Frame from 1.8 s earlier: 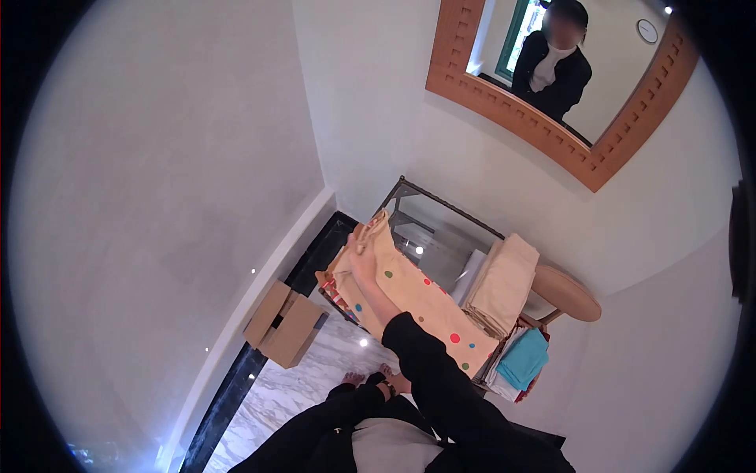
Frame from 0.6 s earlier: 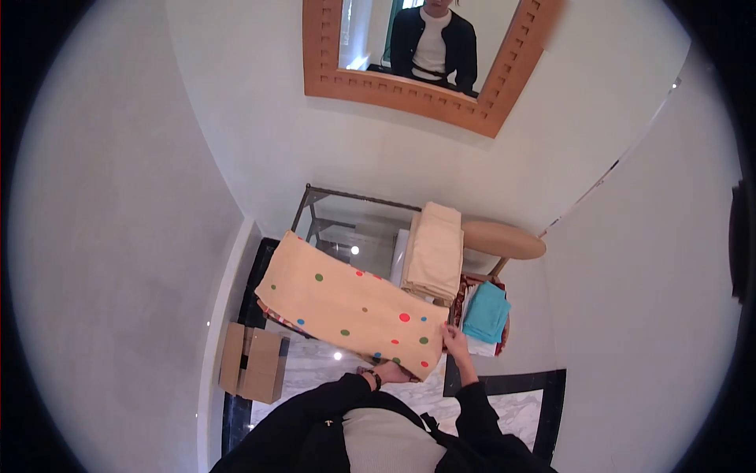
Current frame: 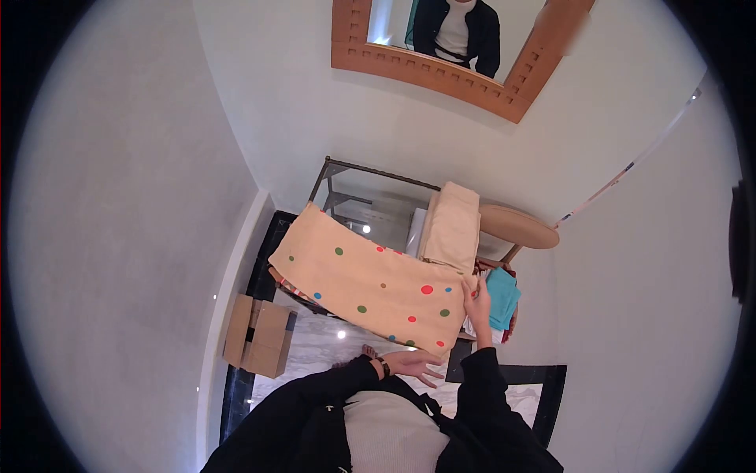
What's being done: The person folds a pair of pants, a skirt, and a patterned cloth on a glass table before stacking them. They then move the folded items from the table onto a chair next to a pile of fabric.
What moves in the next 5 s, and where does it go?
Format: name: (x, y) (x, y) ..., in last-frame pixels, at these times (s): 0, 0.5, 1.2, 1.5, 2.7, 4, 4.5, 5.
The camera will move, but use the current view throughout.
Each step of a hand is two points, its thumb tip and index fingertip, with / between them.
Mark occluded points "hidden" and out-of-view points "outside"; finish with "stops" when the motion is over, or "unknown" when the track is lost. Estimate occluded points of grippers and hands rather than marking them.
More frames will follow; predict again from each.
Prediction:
beige polka-dot cloth with red patterned border: (371, 281) (392, 284) (343, 266) (343, 263) (357, 261) (365, 278) (367, 270) (463, 211)
left hand: (439, 357)/(441, 358) (458, 336)/(463, 337) (289, 272)/(298, 270) (282, 270)/(286, 268) (362, 280)/(363, 261) (380, 331)/(382, 321) (386, 338)/(382, 337) (391, 328)/(393, 302)
right hand: (465, 282)/(473, 277) (487, 267)/(494, 260) (341, 207)/(352, 201) (333, 219)/(343, 202) (367, 246)/(385, 229) (376, 269)/(374, 268) (377, 266)/(381, 249) (476, 210)/(469, 209)

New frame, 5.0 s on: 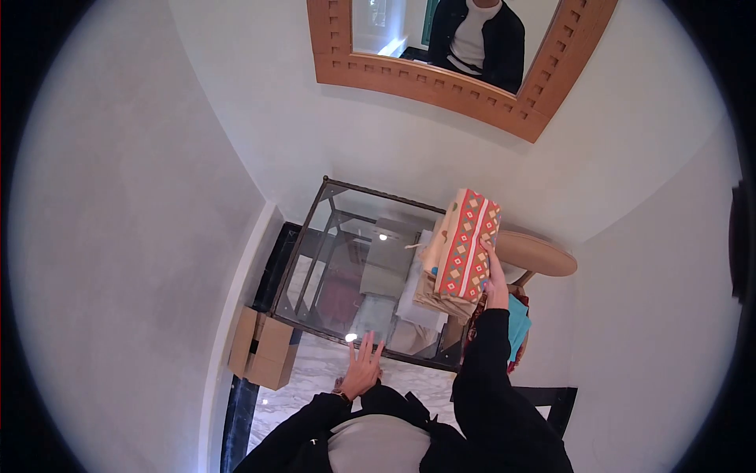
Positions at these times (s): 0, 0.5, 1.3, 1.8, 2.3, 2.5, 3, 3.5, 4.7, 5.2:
beige polka-dot cloth with red patterned border: (465, 245) (463, 256) (448, 293) (411, 355) (356, 416) (345, 403) (328, 313) (335, 257) (344, 247) (347, 247)
stack of folded plain beige cloths: (435, 287) (435, 287) (437, 311) (390, 397) (341, 453) (330, 440) (347, 294) (310, 271) (316, 269) (333, 286)
left hand: (378, 367)/(381, 341) (389, 326)/(382, 306) (428, 307)/(424, 304) (379, 376)/(382, 367) (326, 439)/(336, 428) (315, 429)/(324, 415) (313, 342)/(316, 333) (306, 331)/(313, 323) (326, 357)/(334, 355) (353, 359)/(332, 344)
right hand: (480, 245)/(472, 241) (473, 252)/(486, 252) (463, 301)/(463, 302) (425, 364)/(418, 360) (368, 426)/(363, 425) (354, 410)/(352, 409) (341, 318)/(343, 308) (345, 258)/(348, 251) (335, 291)/(333, 272) (466, 395)/(468, 393)

